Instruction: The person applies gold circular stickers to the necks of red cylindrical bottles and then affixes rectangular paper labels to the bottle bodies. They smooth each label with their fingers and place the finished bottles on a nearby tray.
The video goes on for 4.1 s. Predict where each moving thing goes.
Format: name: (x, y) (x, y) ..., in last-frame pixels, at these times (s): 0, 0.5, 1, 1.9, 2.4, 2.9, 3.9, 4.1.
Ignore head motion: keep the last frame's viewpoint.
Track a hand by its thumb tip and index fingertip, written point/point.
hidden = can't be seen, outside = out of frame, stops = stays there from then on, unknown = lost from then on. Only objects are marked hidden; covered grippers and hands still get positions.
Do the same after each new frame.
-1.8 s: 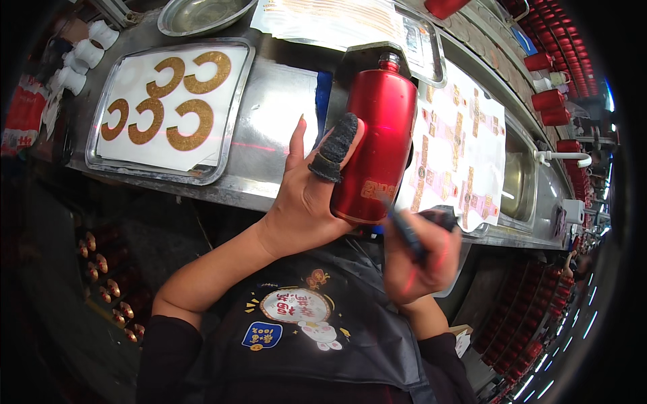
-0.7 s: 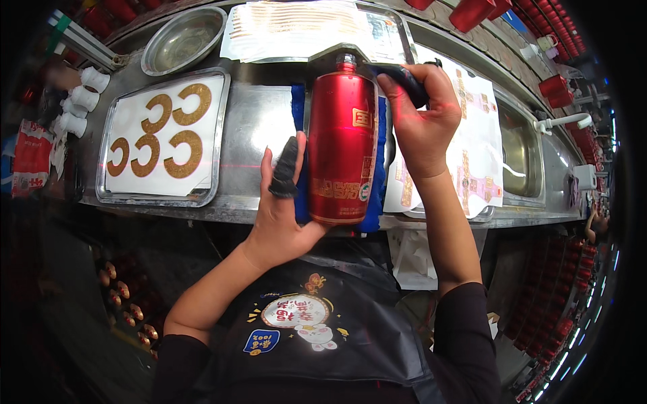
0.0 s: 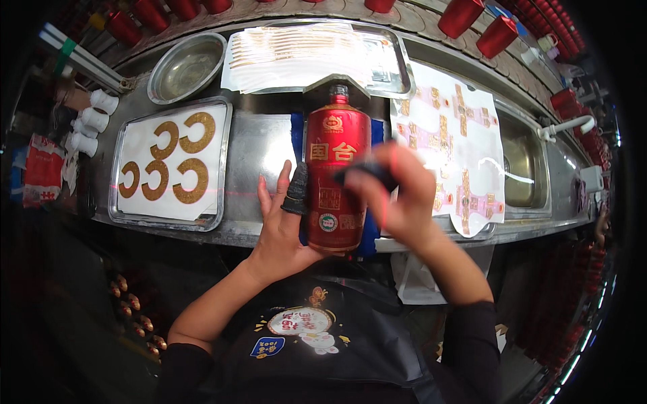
dark blue plastic scraper: (364, 177) (380, 203) (379, 107) (391, 107) (352, 150) (363, 240) (366, 167) (385, 154)
left hand: (341, 248)/(324, 178) (322, 179)/(320, 165) (317, 194)/(319, 165) (319, 197)/(307, 152) (298, 189)/(302, 149) (344, 240)/(319, 162) (350, 256)/(330, 173) (335, 199)/(332, 158)
right hand: (358, 188)/(361, 176) (370, 203)/(382, 194) (362, 115)/(375, 110) (376, 110)/(386, 106) (350, 160)/(349, 151) (355, 246)/(366, 235) (361, 164)/(373, 161) (381, 139)/(394, 139)

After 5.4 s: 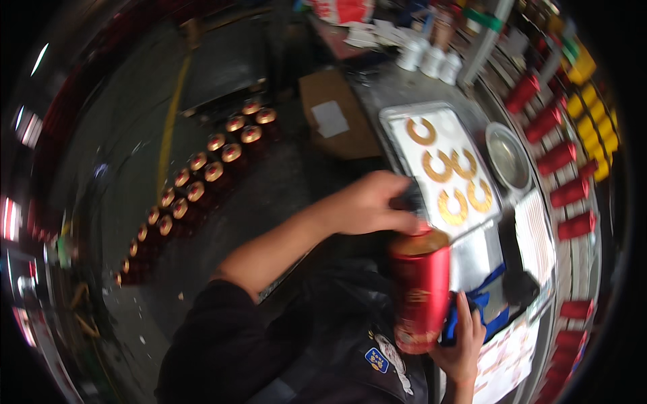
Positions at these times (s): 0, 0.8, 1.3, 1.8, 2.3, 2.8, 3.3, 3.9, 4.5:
red bottle with gold Chinese lettering: (421, 288) (168, 248) (168, 243) (176, 231) hidden hidden hidden hidden hidden
plain red metallic bottle: hidden hidden hidden (580, 204) (580, 204) (573, 230) (562, 222) (511, 262) (506, 254)
dark blue plastic scraper: (451, 325) (447, 323) (444, 322) (446, 369) (466, 378) (458, 395) (483, 376) (475, 321) (476, 337)
left hand: (414, 234)/(418, 217) (157, 245)/(153, 246) (155, 240)/(151, 239) (161, 216)/(160, 217) (512, 177)/(511, 159) (593, 226)/(584, 215) (566, 183)/(570, 195) (526, 207)/(526, 210) (490, 274)/(521, 224)
right hand: (431, 336)/(459, 298) (444, 285)/(447, 272) (431, 315)/(438, 304) (448, 336)/(453, 322) (483, 354)/(490, 345) (474, 379)/(480, 373) (499, 356)/(512, 349) (481, 309)/(519, 288) (486, 312)/(508, 293)

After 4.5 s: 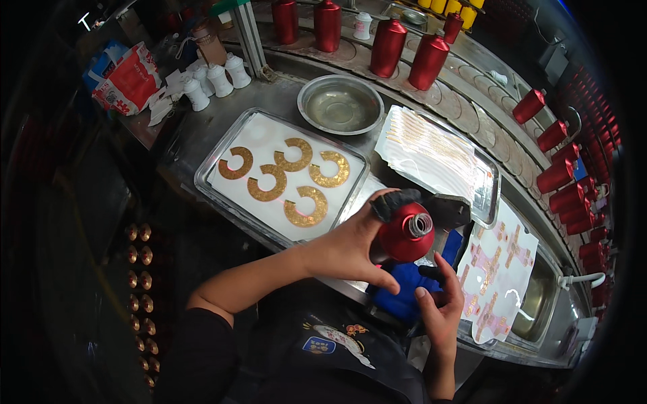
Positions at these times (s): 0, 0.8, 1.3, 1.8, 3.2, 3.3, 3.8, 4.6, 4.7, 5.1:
plain red metallic bottle: (404, 234) (401, 235) (401, 235) (401, 235) (400, 229) stops
dark blue plastic scraper: (423, 318) (433, 305) (430, 311) (321, 298) hidden hidden hidden hidden hidden hidden
gold C-shaped sticker: (294, 155) (283, 142) (253, 126) (296, 202) (406, 242) (406, 242) (410, 246) (412, 251) (412, 251) (408, 248)
left hand: (393, 268)/(401, 199) (268, 144)/(246, 131) (241, 122)/(230, 120) (285, 183)/(278, 162) (395, 243)/(395, 200) (394, 245)/(395, 199) (394, 246)/(392, 201) (392, 246)/(389, 200) (392, 246)/(389, 201) (392, 281)/(388, 241)
right hand: (419, 292)/(439, 255) (434, 278)/(449, 251) (431, 288)/(442, 262) (312, 259)/(313, 242) (413, 255)/(428, 197) (414, 256)/(428, 198) (420, 244)/(422, 201) (413, 248)/(418, 202) stops

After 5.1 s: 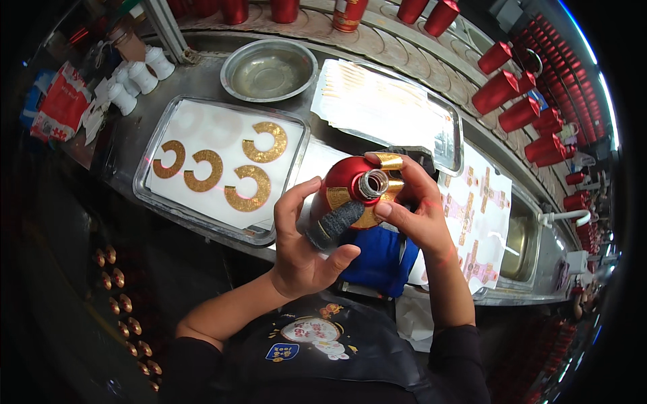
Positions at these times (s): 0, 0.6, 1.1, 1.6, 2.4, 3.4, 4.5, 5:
plain red metallic bottle: (352, 194) (353, 186) (341, 191) (348, 199) (348, 202) (336, 205) stops
gold C-shaped sticker: (364, 209) (363, 201) (351, 200) (358, 212) stops
left hand: (358, 251)/(345, 206) (370, 245)/(355, 215) (371, 233)/(326, 186) (350, 243)/(342, 165) (352, 247)/(361, 167) (354, 227)/(357, 169) (356, 228)/(359, 170) (354, 230)/(358, 174)
right hand: (373, 208)/(370, 157) (379, 199)/(367, 154) (370, 187)/(359, 152) (373, 205)/(365, 165) (380, 211)/(377, 173) (373, 207)/(372, 180) (367, 217)/(373, 179) (364, 223)/(371, 181)

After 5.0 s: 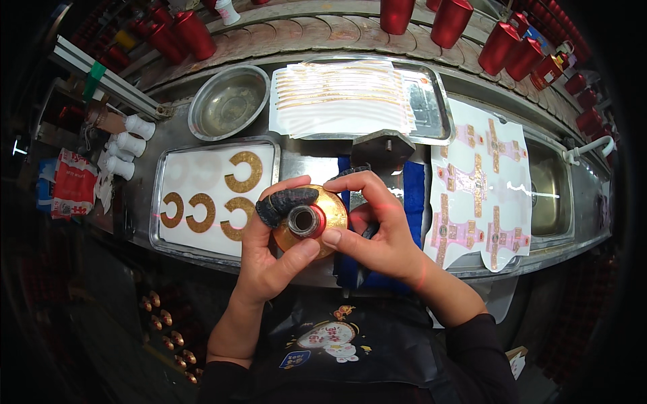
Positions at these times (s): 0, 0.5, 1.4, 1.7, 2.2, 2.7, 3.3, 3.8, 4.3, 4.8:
plain red metallic bottle: (308, 222) (308, 222) (313, 221) (315, 221) (318, 223) stops
dark blue plastic scraper: (370, 229) (373, 222) (377, 210) (385, 203) (348, 242) (333, 260) (337, 255) (335, 245) (326, 249) (333, 247)
gold C-shaped sticker: (314, 227) (315, 227) (317, 228) (318, 228) (322, 227) stops
right hand: (325, 236)/(328, 188) (330, 221)/(327, 195) (370, 198)/(377, 183) (376, 193)/(383, 175) (360, 265)/(349, 271) (356, 278)/(333, 275) (359, 262)/(336, 264) (350, 251)/(340, 257) (345, 256)/(327, 256) (349, 258)/(335, 254)

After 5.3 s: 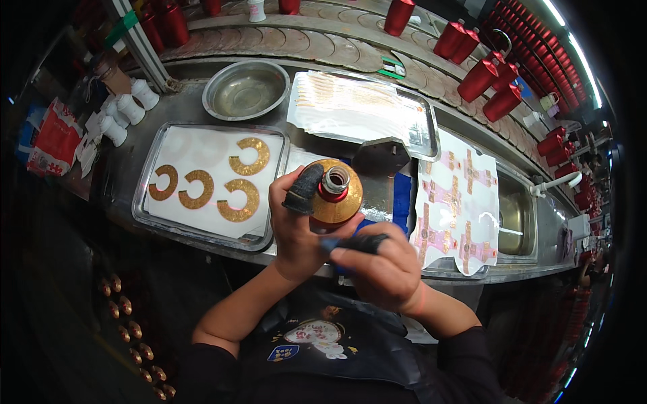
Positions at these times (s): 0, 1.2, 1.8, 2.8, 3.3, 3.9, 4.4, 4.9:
plain red metallic bottle: (333, 196) (324, 199) (328, 207) (326, 188) (316, 182) (379, 221) stops
dark blue plastic scraper: (339, 248) (367, 160) (313, 148) (332, 213) (389, 225) (412, 245) (429, 242) (428, 244)
gold C-shaped sticker: (335, 199) (323, 199) (328, 206) (326, 187) (318, 165) (390, 169) (387, 175) (387, 175)
left hand: (358, 219)/(318, 172) (329, 243)/(318, 161) (334, 245)/(302, 165) (351, 212)/(293, 175) (344, 206)/(302, 151) (406, 204)/(362, 181) (287, 76)/(270, 73) (295, 77)/(285, 70)
right hand: (351, 258)/(338, 250) (353, 164)/(356, 147) (302, 157)/(296, 143) (338, 239)/(327, 223) (386, 227)/(391, 208) (394, 239)/(399, 208) (421, 223)/(421, 200) (419, 221)/(418, 201)

